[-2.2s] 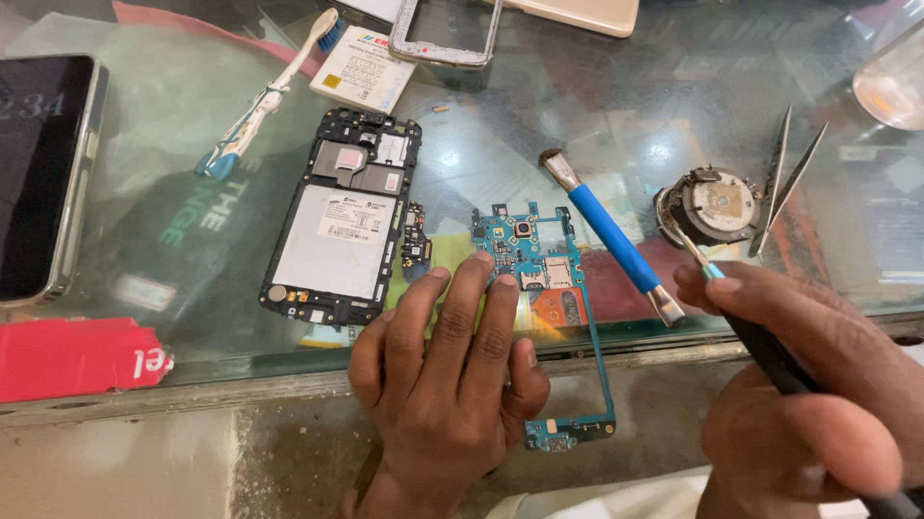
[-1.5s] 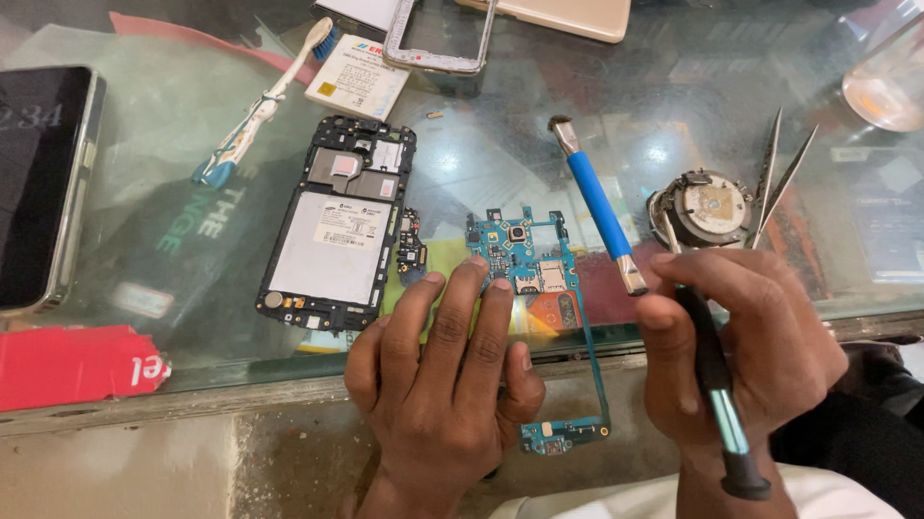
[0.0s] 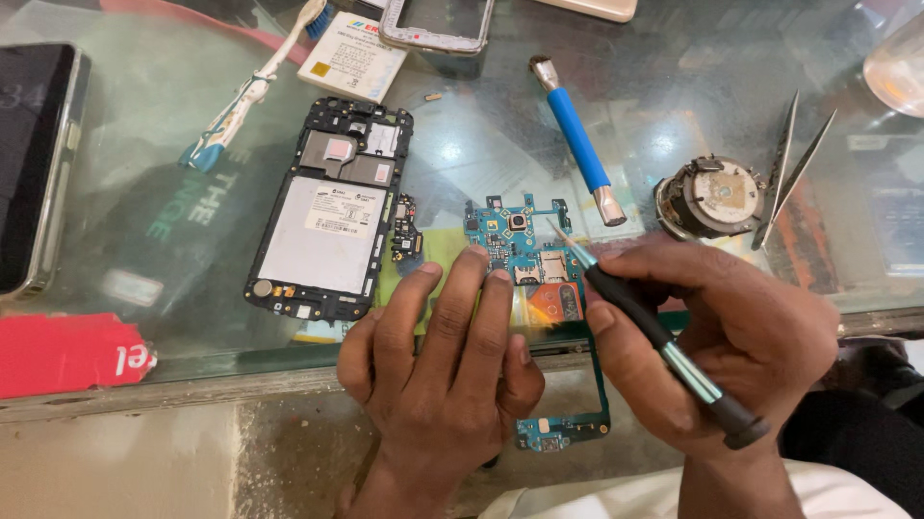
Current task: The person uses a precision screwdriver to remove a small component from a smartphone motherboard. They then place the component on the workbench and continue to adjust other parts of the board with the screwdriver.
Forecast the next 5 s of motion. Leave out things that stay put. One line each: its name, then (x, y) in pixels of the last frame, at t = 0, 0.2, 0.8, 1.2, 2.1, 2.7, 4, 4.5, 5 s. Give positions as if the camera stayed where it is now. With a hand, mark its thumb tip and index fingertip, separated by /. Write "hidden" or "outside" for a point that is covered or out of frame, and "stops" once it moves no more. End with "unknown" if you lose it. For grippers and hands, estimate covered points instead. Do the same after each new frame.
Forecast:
black and teal precision screwdriver: (653, 329) (643, 326) (647, 331) (649, 328) (631, 301) (625, 305) (637, 296) stops
right hand: (606, 292)/(633, 250) (593, 294)/(634, 262) (604, 298)/(643, 281) (602, 295)/(643, 275) (590, 275)/(626, 252) (588, 282)/(621, 253) (603, 277)/(635, 254) (604, 284)/(635, 257) (603, 289)/(635, 265)

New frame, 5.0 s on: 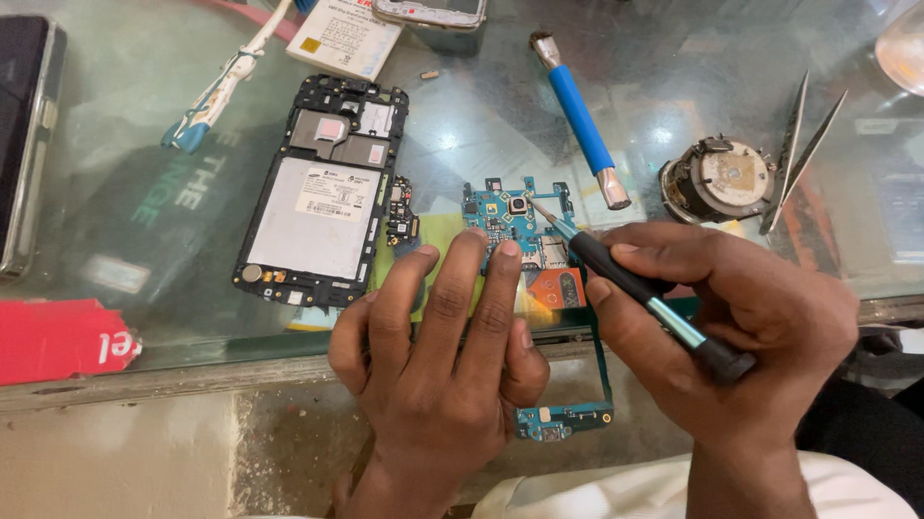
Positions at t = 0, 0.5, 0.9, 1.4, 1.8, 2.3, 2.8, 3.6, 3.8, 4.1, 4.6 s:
right hand: (604, 276)/(638, 252) (604, 278)/(635, 249) (603, 273)/(634, 245) (603, 268)/(640, 246) (603, 274)/(639, 254) (604, 270)/(636, 243) (605, 267)/(635, 245) (610, 257)/(642, 238) (606, 264)/(639, 241) (610, 258)/(639, 237) (612, 259)/(639, 234)

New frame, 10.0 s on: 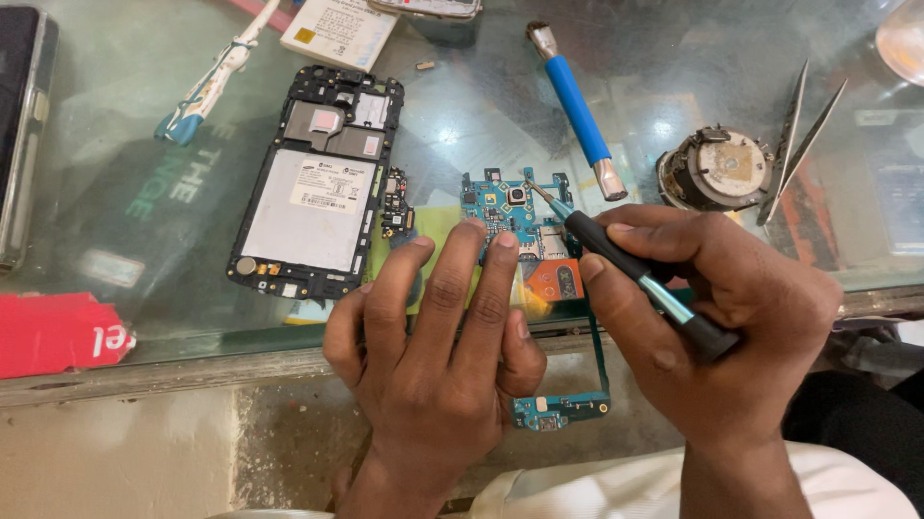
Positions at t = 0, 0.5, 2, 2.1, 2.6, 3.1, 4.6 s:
black and teal precision screwdriver: (630, 265) (626, 269) (630, 272) (633, 273) (645, 279) stops
right hand: (601, 255)/(633, 233) (599, 255)/(631, 234) (597, 257)/(633, 241) (603, 256)/(639, 242) (607, 262)/(646, 249) stops

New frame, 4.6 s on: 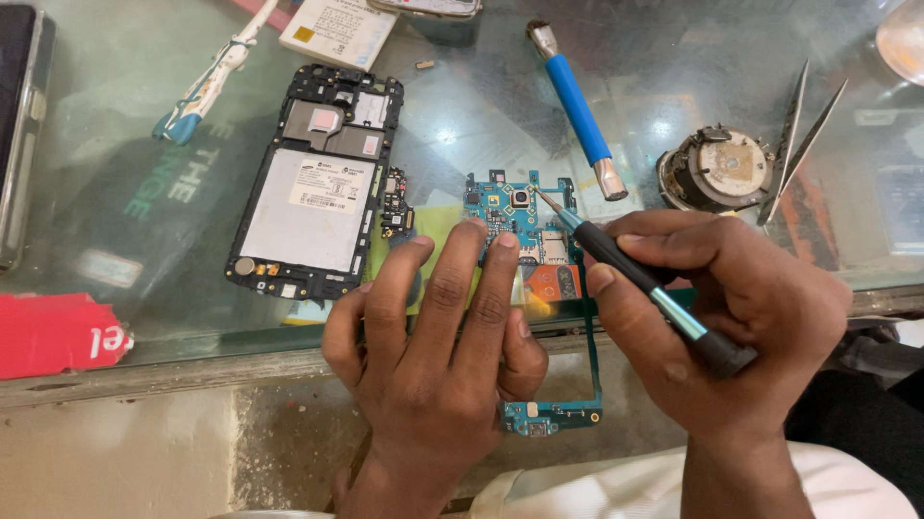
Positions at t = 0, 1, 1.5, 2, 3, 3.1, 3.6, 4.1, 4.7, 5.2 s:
black and teal precision screwdriver: (641, 280) (642, 283) (641, 285) (643, 277) (640, 276) (635, 277) (645, 283) (659, 275) (664, 293) (654, 290)
right hand: (606, 263)/(647, 249) (600, 263)/(643, 251) (602, 264)/(644, 250) (604, 257)/(643, 243) (601, 259)/(639, 238) (601, 262)/(637, 238) (599, 261)/(639, 244) (618, 246)/(657, 230) (618, 268)/(656, 250) (610, 270)/(645, 243)

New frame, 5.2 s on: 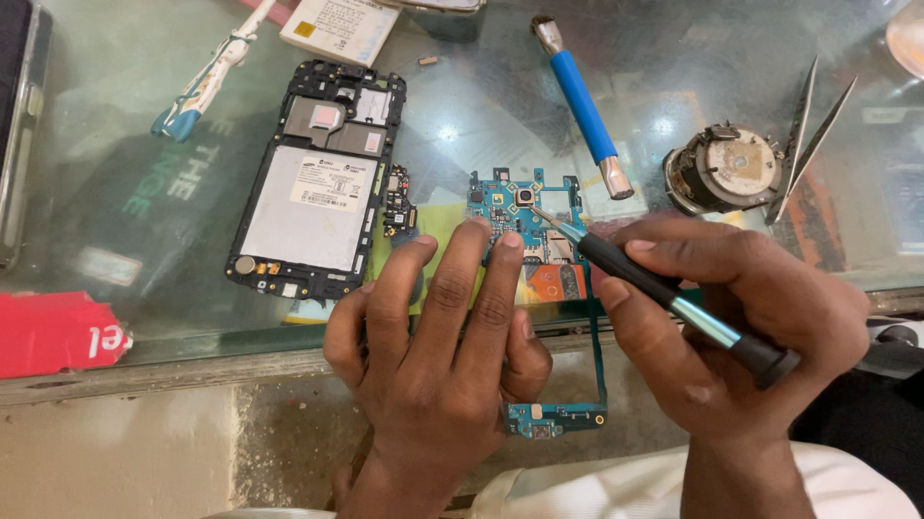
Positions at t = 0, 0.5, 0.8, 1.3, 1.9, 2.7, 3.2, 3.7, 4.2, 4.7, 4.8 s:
black and teal precision screwdriver: (658, 290) (636, 291) (638, 299) (629, 299) (638, 300) (629, 297) (608, 283) (642, 307) (615, 301) (636, 296) (633, 298)
right hand: (614, 269)/(649, 242) (600, 275)/(636, 244) (596, 276)/(633, 245) (596, 284)/(628, 247) (600, 284)/(634, 248) (596, 284)/(630, 259) (584, 272)/(618, 254) (606, 275)/(641, 255) (598, 283)/(631, 267) (599, 267)/(639, 251) (599, 270)/(638, 253)

